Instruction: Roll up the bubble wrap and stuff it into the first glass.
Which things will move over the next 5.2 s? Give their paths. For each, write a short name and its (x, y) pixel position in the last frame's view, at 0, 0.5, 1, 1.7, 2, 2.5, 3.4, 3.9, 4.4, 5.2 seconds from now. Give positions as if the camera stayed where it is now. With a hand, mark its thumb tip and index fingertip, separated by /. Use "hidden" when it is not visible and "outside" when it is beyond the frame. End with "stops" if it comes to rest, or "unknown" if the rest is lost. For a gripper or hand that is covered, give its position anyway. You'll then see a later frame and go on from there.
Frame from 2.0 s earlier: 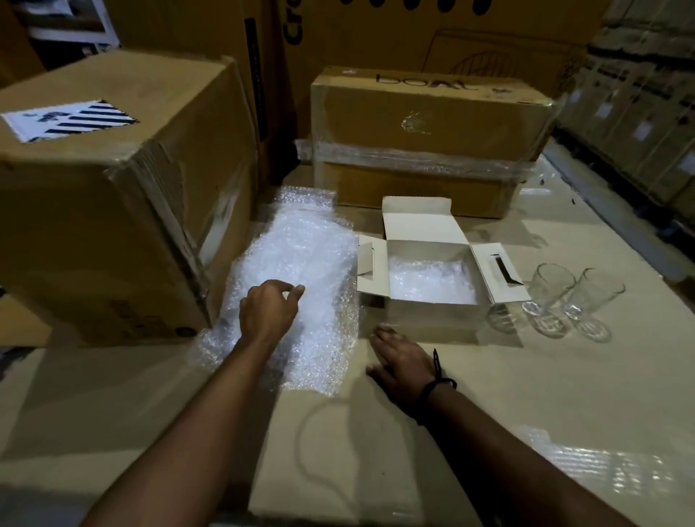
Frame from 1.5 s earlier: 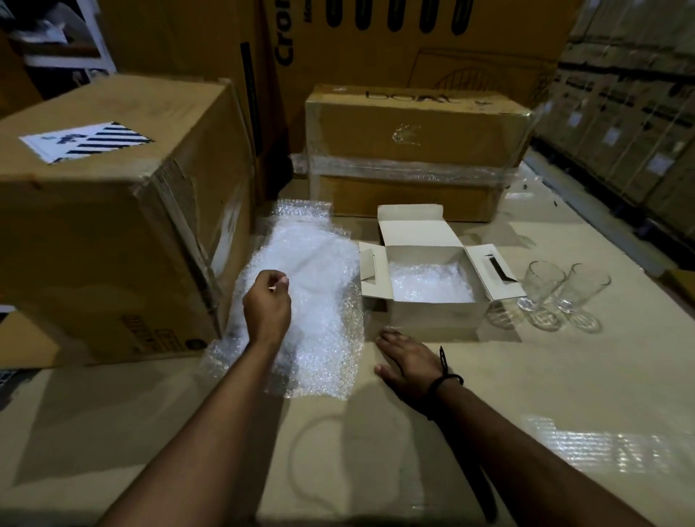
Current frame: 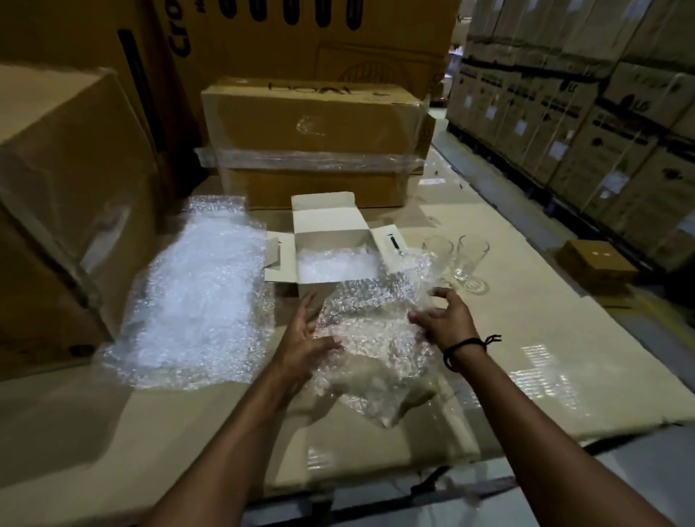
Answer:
bubble wrap sheet: (375, 337) (382, 339) (383, 311) (364, 343) (369, 342) (365, 339) (444, 317) (464, 306) (483, 262) (351, 286)
clear drinking glass: (435, 256) (435, 256) (435, 256) (435, 256) (435, 256) (435, 256) (435, 256) (435, 257) (438, 290) (358, 315)
left hand: (340, 342)/(321, 295) (347, 326)/(337, 300) (334, 283)/(333, 286) (297, 350)/(308, 339) (327, 340)/(327, 345) (319, 348)/(333, 337) (385, 322)/(383, 309) (435, 275)/(415, 252) (444, 309)/(424, 284) (369, 321)/(361, 309)
right hand: (407, 317)/(427, 296) (439, 325)/(435, 290) (432, 277)/(432, 283) (437, 341)/(412, 345) (404, 324)/(397, 311) (404, 346)/(401, 342) (454, 319)/(451, 318) (486, 320)/(485, 312) (493, 290)/(493, 270) (396, 294)/(367, 293)

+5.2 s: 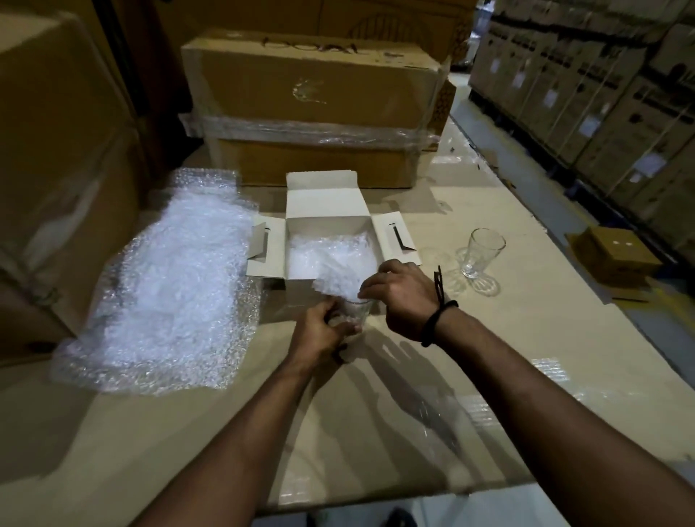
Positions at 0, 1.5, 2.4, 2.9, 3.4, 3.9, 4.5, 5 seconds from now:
bubble wrap sheet: (343, 285) (354, 304) (340, 307) stops
bubble wrap sheet: hidden hidden (192, 295) (187, 294) (187, 293) (159, 262) (198, 326) (383, 408)
clear drinking glass: (350, 317) (355, 299) (341, 300) stops
left hand: (361, 325)/(354, 310) (360, 324)/(355, 295) (185, 288)/(186, 282) (185, 288)/(189, 285) (180, 259)/(193, 263) (181, 302)/(199, 287) (246, 399)/(254, 392) (355, 408)/(358, 381)
right hand: (393, 299)/(360, 295) (390, 296)/(357, 285) (255, 341)/(272, 311) (254, 341)/(275, 320) (253, 341)/(273, 313) (256, 335)/(270, 315) (260, 313)/(251, 317) (425, 346)/(407, 338)

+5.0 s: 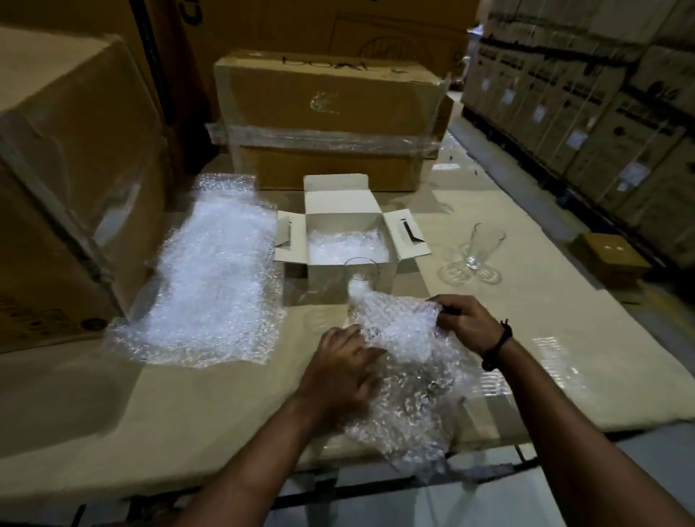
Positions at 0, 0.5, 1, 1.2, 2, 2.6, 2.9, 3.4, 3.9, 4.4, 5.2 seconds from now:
bubble wrap sheet: (404, 375) (457, 337) (454, 332) (460, 330) (432, 345) (440, 334) (445, 331) (438, 344) (426, 336) (398, 331) (368, 262)
left hand: (379, 374)/(380, 353) (448, 341)/(427, 311) (443, 332)/(429, 306) (444, 326)/(429, 312) (425, 357)/(414, 334) (430, 354)/(422, 338) (408, 351)/(413, 308) (423, 348)/(415, 349) (405, 344)/(399, 335) (367, 332)/(370, 321) (371, 305)/(351, 283)
right hand: (439, 321)/(423, 313) (477, 321)/(482, 292) (475, 303)/(473, 303) (495, 309)/(490, 307) (451, 356)/(441, 320) (475, 321)/(477, 310) (505, 330)/(490, 326) (459, 331)/(455, 320) (447, 339)/(451, 335) (434, 342)/(421, 320) (382, 268)/(385, 249)

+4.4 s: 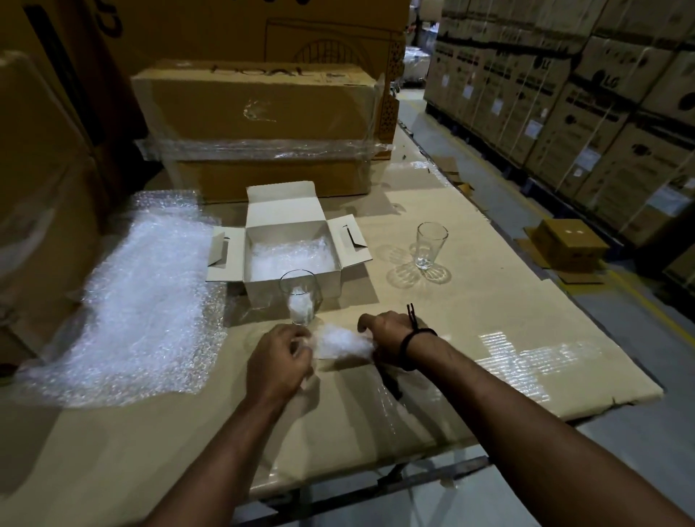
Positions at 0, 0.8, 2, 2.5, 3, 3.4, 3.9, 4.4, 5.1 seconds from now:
bubble wrap sheet: (301, 305) hidden hidden hidden hidden hidden (300, 309) (280, 287) hidden
bubble wrap sheet: (339, 343) (303, 276) (291, 280) (279, 291) (294, 292) (297, 297) (300, 291) (283, 261) (262, 255)
clear drinking glass: (300, 298) (297, 300) (298, 307) (296, 308) (299, 303) (300, 301) (301, 297) (283, 273) (262, 255)
left hand: (305, 347)/(310, 335) (311, 319)/(291, 296) (308, 316)/(294, 300) (302, 313)/(294, 301) (304, 316)/(296, 299) (311, 316)/(302, 304) (309, 315)/(300, 295) (249, 316)/(240, 278) (259, 312)/(244, 275)
right hand: (376, 351)/(363, 329) (316, 280)/(319, 259) (308, 277)/(299, 274) (287, 290)/(287, 285) (307, 286)/(287, 278) (306, 282)/(280, 285) (302, 274)/(293, 265) (276, 267)/(296, 231) (248, 242)/(270, 248)

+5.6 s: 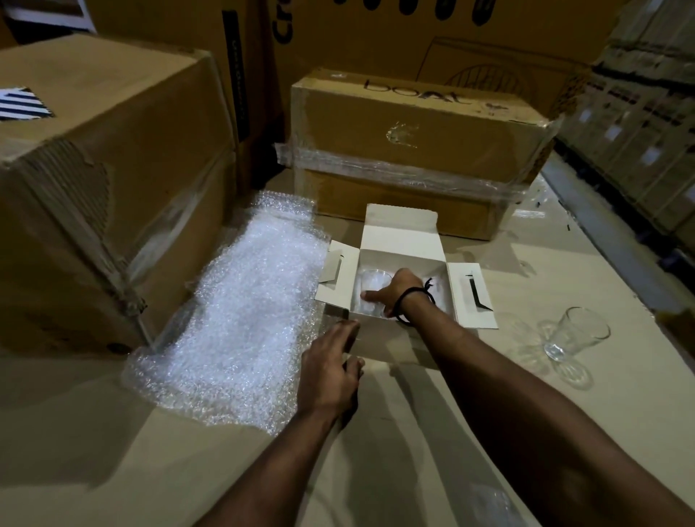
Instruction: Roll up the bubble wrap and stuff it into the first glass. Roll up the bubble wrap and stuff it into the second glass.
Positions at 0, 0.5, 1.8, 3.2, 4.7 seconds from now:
bubble wrap sheet: hidden hidden hidden (248, 322) (271, 370)
clear drinking glass: (574, 334) (574, 334) (524, 360) (389, 342) (389, 342)
left hand: (357, 359)/(354, 320) (361, 363)/(358, 324) (405, 400)/(401, 389) (263, 330)/(252, 317) (292, 428)/(296, 399)
right hand: (357, 294)/(385, 290) (429, 342)/(454, 318) (499, 368)/(522, 352) (290, 383)/(310, 347) (323, 350)/(316, 370)

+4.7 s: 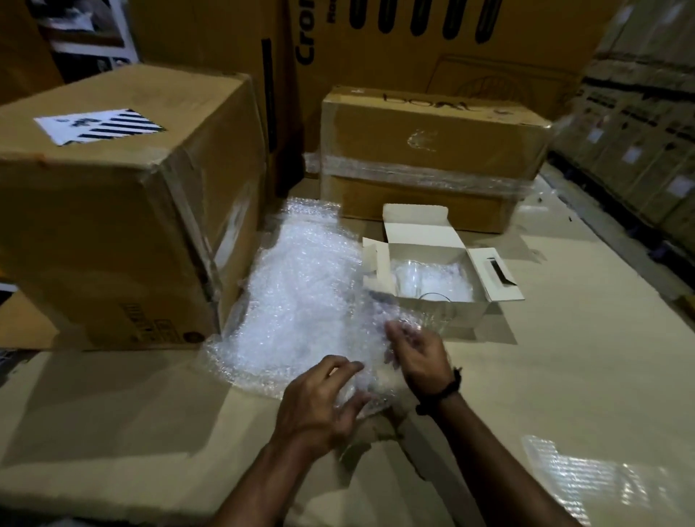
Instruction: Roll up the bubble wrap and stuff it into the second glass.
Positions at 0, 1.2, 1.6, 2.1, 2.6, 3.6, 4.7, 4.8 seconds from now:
bubble wrap sheet: (342, 342) (532, 384) (512, 381) (503, 360) (483, 376) (448, 281) (434, 317) (437, 316)
left hand: (368, 389)/(365, 367) (512, 391)/(489, 358) (485, 390)/(489, 372) (495, 401)/(493, 360) (478, 401)/(476, 398) (439, 338)/(418, 314) stops
right hand: (386, 322)/(382, 340) (590, 361)/(559, 343) (541, 386)/(525, 363) (552, 389)/(535, 365) (513, 377)/(501, 361) (456, 308)/(463, 287) (454, 314)/(427, 304) (455, 309)/(432, 297)

